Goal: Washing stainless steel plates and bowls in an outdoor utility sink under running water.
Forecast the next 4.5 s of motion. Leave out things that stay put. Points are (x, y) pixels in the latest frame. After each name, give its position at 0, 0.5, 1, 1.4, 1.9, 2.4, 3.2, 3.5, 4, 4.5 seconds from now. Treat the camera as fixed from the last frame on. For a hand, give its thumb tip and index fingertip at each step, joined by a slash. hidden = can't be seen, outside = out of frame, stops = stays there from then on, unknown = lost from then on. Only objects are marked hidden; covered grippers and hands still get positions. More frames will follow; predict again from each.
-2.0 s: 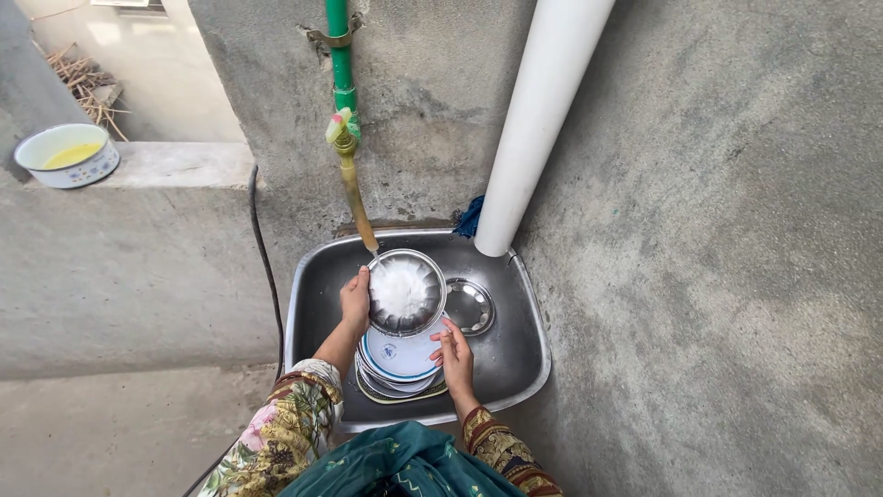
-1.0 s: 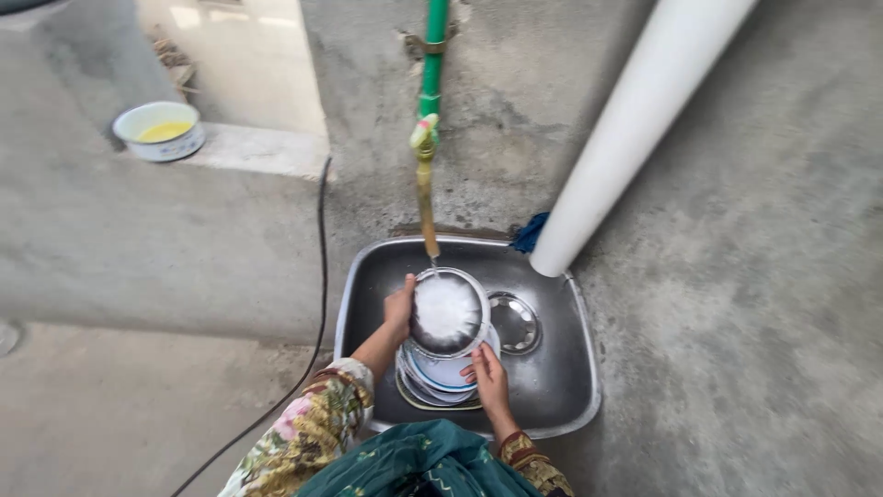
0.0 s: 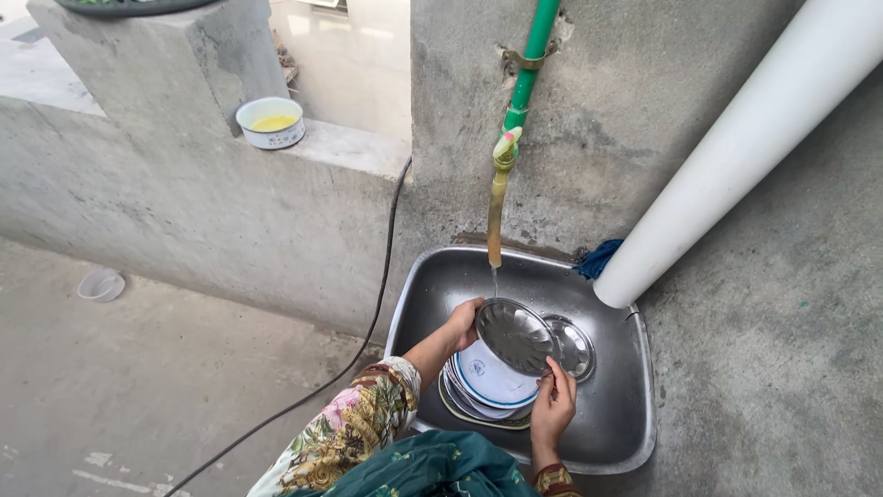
fluted steel plate: (516, 337) (519, 325) (515, 322) (516, 323) (523, 327) (609, 355) (570, 403) (570, 401) (567, 397) (557, 405)
left hand: (482, 295)/(500, 308) (489, 289)/(502, 284) (482, 297)/(486, 293) (482, 297)/(488, 289) (450, 346)/(461, 326) (442, 346)/(464, 335) (445, 354)/(465, 342) (445, 354)/(464, 341) (444, 351)/(463, 337) (434, 350)/(430, 337)
right hand: (548, 373)/(547, 356) (535, 365)/(559, 348) (531, 364)/(571, 345) (534, 361)/(552, 348) (536, 367)/(550, 364) (614, 391)/(632, 390) (610, 414)/(618, 406) (602, 418)/(604, 415) (601, 406)/(608, 397) (600, 408)/(609, 410)

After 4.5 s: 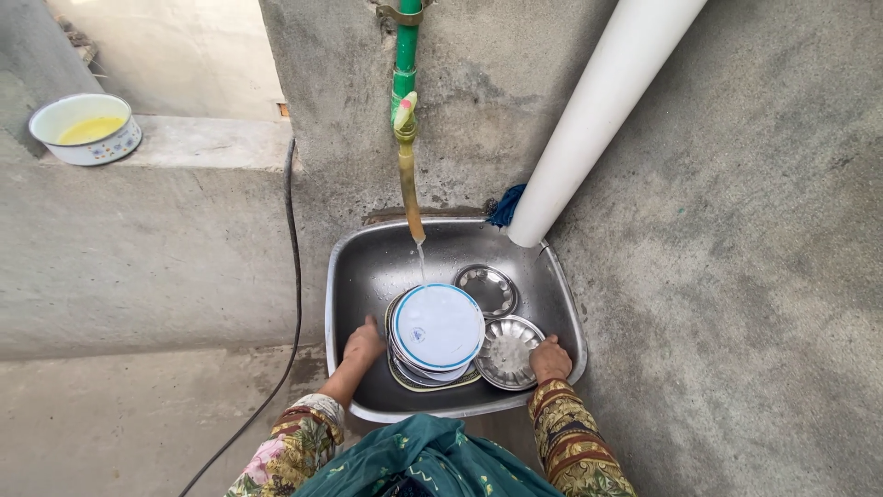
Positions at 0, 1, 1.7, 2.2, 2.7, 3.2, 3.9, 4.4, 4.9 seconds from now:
white plate with blue rim: (437, 327) (437, 327) (437, 327) (437, 327) (437, 327) (424, 313) (429, 312) (410, 317) (375, 301)
left hand: (382, 340)/(375, 328) (373, 351)/(376, 351) (374, 348)/(374, 347) (371, 338)/(367, 331) (369, 317)/(369, 301) (383, 333)/(364, 305) (386, 338)/(369, 305) (376, 322)/(362, 306) (351, 304)/(360, 308)
right hand: (545, 342)/(553, 341) (532, 355)/(538, 345) (530, 351)/(533, 340) (528, 348)/(531, 339) (501, 331)/(507, 322) (446, 329)/(455, 314) (454, 321)/(462, 309) (451, 320)/(457, 310) (429, 293)/(436, 284)

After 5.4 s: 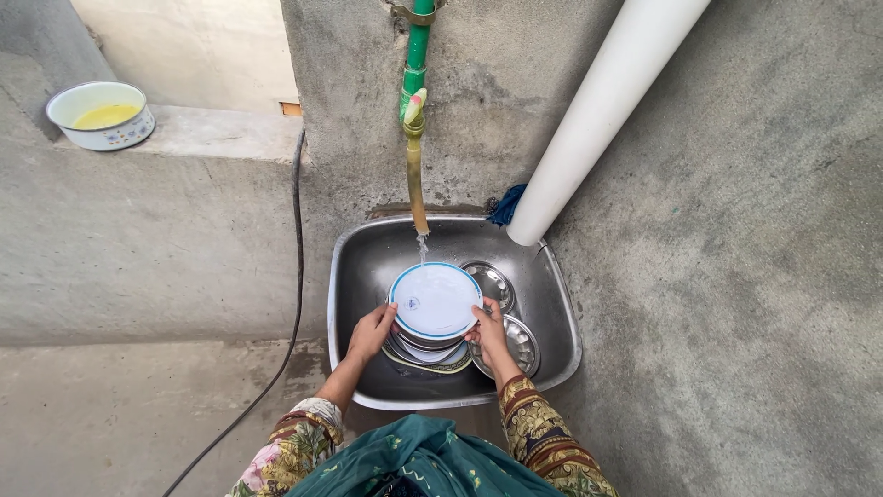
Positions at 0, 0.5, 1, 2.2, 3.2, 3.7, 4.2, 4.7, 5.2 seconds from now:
white plate with blue rim: (435, 301) (411, 264) (425, 285) (435, 301) (436, 328) (426, 313) (422, 297) (418, 295) (416, 289)
left hand: (395, 305)/(397, 317) (359, 292)/(379, 298) (384, 299)/(386, 301) (399, 325)/(386, 314) (399, 332)/(391, 302) (405, 329)/(381, 321) (400, 298)/(380, 302) (386, 290)/(386, 291) (385, 293)/(390, 287)
right hand: (473, 305)/(477, 299) (449, 276)/(440, 280) (455, 306)/(467, 289) (466, 321)/(483, 298) (487, 324)/(474, 309) (487, 317)/(461, 334) (452, 332)/(451, 323) (453, 325)/(449, 319) (441, 280)/(460, 260)

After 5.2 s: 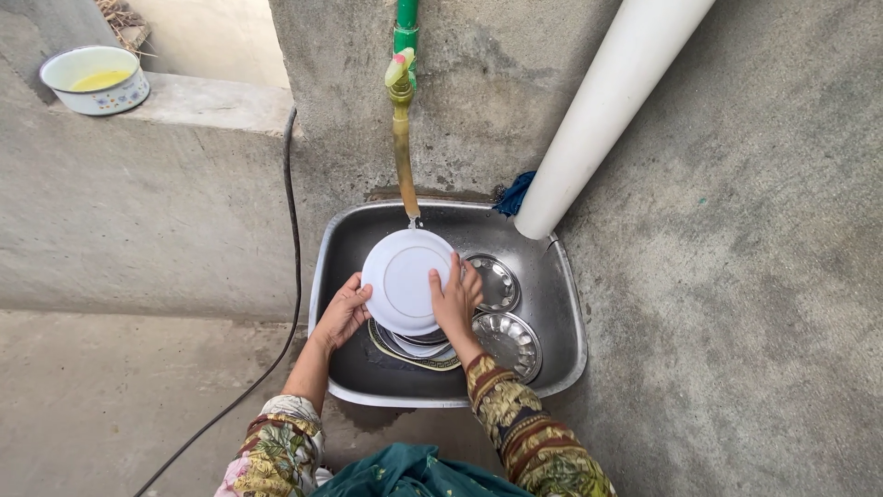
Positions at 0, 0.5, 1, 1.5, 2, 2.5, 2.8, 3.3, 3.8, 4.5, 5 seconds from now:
white plate with blue rim: (411, 282) (401, 274) (412, 283) (417, 282) (414, 295) (427, 299) (443, 298) (446, 303) (448, 301) (455, 297) (426, 292)
left hand: (370, 284)/(376, 278) (358, 278)/(365, 270) (362, 280)/(373, 270) (371, 283)/(373, 264) (370, 285)/(371, 261) (375, 288)/(386, 277) (373, 149)/(361, 119) (376, 67)/(395, 50) (379, 77)/(400, 57) (375, 121)/(364, 79) (376, 293)/(378, 285)
right hand: (432, 274)/(455, 254) (367, 316)/(361, 277) (448, 306)/(449, 289) (449, 315)/(468, 291) (466, 313)/(474, 286) (466, 316)/(475, 290) (476, 317)/(493, 292) (476, 318)/(494, 295) (477, 316)/(496, 294) (480, 314)/(503, 294) (462, 311)/(476, 288)

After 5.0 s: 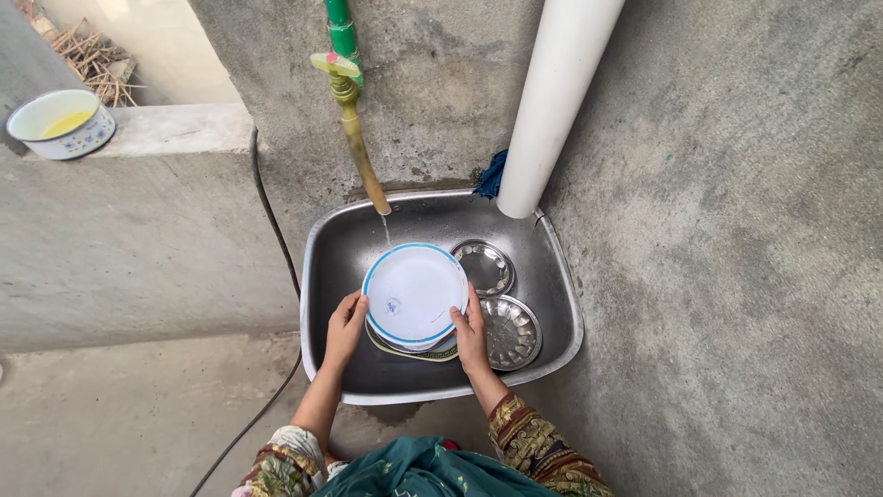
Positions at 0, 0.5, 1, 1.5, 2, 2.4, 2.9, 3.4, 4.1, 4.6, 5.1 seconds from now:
white plate with blue rim: (415, 293) (409, 299) (411, 296) (410, 298) (417, 287) (464, 268) (492, 278) (487, 269) stops
left hand: (365, 300)/(368, 291) (369, 303)/(367, 296) (374, 306)/(365, 292) (372, 306)/(366, 299) (381, 307)/(373, 289) (386, 311)/(384, 291) (390, 319)/(386, 298) (391, 313)/(378, 289) (390, 312)/(360, 286) stops
right hand: (452, 307)/(465, 282) (445, 313)/(457, 290) (449, 314)/(464, 288) (440, 315)/(465, 284) (449, 310)/(468, 287) (493, 301)/(512, 285) (500, 295)/(507, 292) (489, 288)/(512, 292) (466, 280)/(492, 285) (465, 284)/(494, 287) (482, 290)/(484, 296)

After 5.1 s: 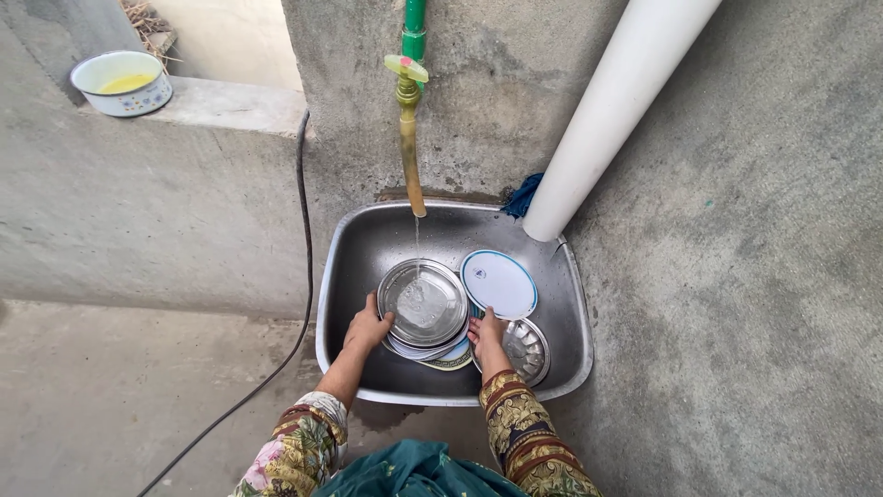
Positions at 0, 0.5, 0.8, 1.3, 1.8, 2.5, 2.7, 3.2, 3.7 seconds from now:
plain steel plate: (422, 301) (427, 301) (424, 306) (422, 307) (422, 309) (427, 313) (436, 313) (421, 323) (403, 318)
left hand: (391, 315)/(373, 289) (385, 319)/(375, 296) (369, 315)/(365, 303) (369, 321)/(366, 314) (371, 323)/(367, 315) (375, 327)/(372, 320) (376, 331)/(373, 319) (384, 334)/(370, 309) (377, 331)/(370, 327)
right hand: (489, 306)/(488, 312) (461, 309)/(464, 310) (447, 326)/(477, 309) (450, 324)/(474, 309) (451, 325)/(476, 307) (463, 313)/(476, 306) (473, 307)/(484, 303) (464, 334)/(474, 329) (453, 332)/(453, 328)

